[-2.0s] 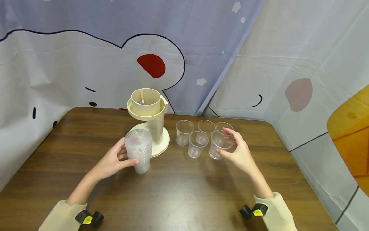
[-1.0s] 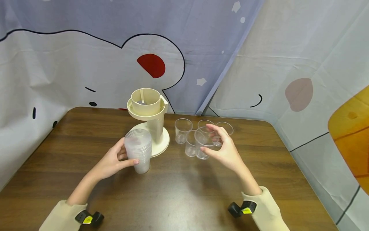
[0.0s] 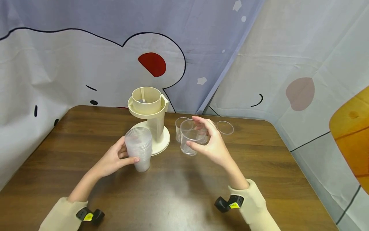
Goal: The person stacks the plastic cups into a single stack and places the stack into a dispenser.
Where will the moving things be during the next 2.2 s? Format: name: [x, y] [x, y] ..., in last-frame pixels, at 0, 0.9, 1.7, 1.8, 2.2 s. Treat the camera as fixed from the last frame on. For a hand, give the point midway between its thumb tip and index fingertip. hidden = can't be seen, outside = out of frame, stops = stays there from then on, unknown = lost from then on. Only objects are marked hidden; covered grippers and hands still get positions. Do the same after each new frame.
clear plastic cup: [191, 137] [179, 129] [168, 125] [167, 124] [161, 119]
right hand: [189, 130] [178, 124] [168, 119] [166, 119] [161, 114]

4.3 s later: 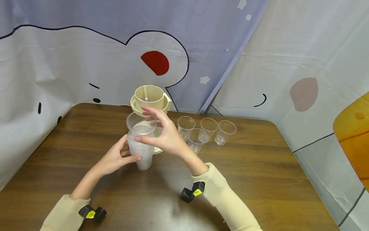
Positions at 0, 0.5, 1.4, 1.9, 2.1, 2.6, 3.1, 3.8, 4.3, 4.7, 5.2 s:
clear plastic cup: [141, 130] [139, 133] [140, 137] [140, 137] [140, 138] [140, 138] [141, 138] hidden hidden hidden hidden
right hand: [140, 123] [139, 127] [139, 131] [138, 129] [138, 130] [138, 131] [139, 132] [151, 131] [164, 130] [171, 130] [179, 131]

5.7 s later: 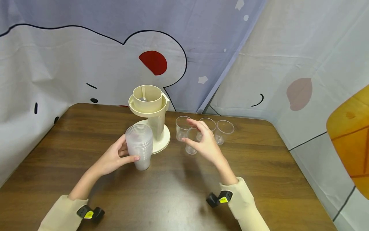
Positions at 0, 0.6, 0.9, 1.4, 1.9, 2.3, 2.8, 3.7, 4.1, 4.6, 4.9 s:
right hand: [185, 129] [193, 127] [197, 127] [198, 132] [198, 134] [197, 136] [196, 137] [190, 138] stops

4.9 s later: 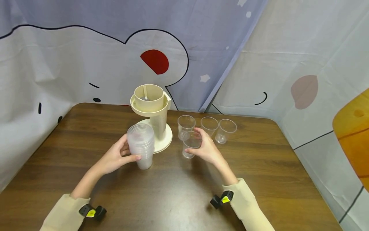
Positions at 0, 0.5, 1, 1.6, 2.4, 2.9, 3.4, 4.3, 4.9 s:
clear plastic cup: [190, 144] [190, 144] [191, 145] [190, 144] [185, 139] [181, 134] [177, 130] [170, 124] [164, 118]
right hand: [190, 138] [191, 140] [191, 143] [189, 142] [184, 136] [180, 131] [176, 129] [172, 121] [165, 116]

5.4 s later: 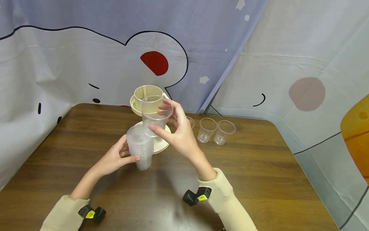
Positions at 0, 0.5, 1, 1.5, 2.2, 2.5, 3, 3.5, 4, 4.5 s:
clear plastic cup: [155, 116] [146, 118] [143, 123] [141, 128] [140, 131] [139, 133] [139, 135] stops
right hand: [158, 114] [150, 116] [146, 121] [144, 125] [143, 127] [143, 128] [142, 129] stops

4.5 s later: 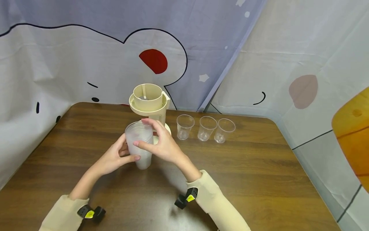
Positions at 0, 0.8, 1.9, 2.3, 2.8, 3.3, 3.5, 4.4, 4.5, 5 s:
right hand: [140, 131] [143, 131] [174, 131] [189, 132] [204, 133] [220, 134] [225, 134] [232, 130] [231, 130] [228, 128]

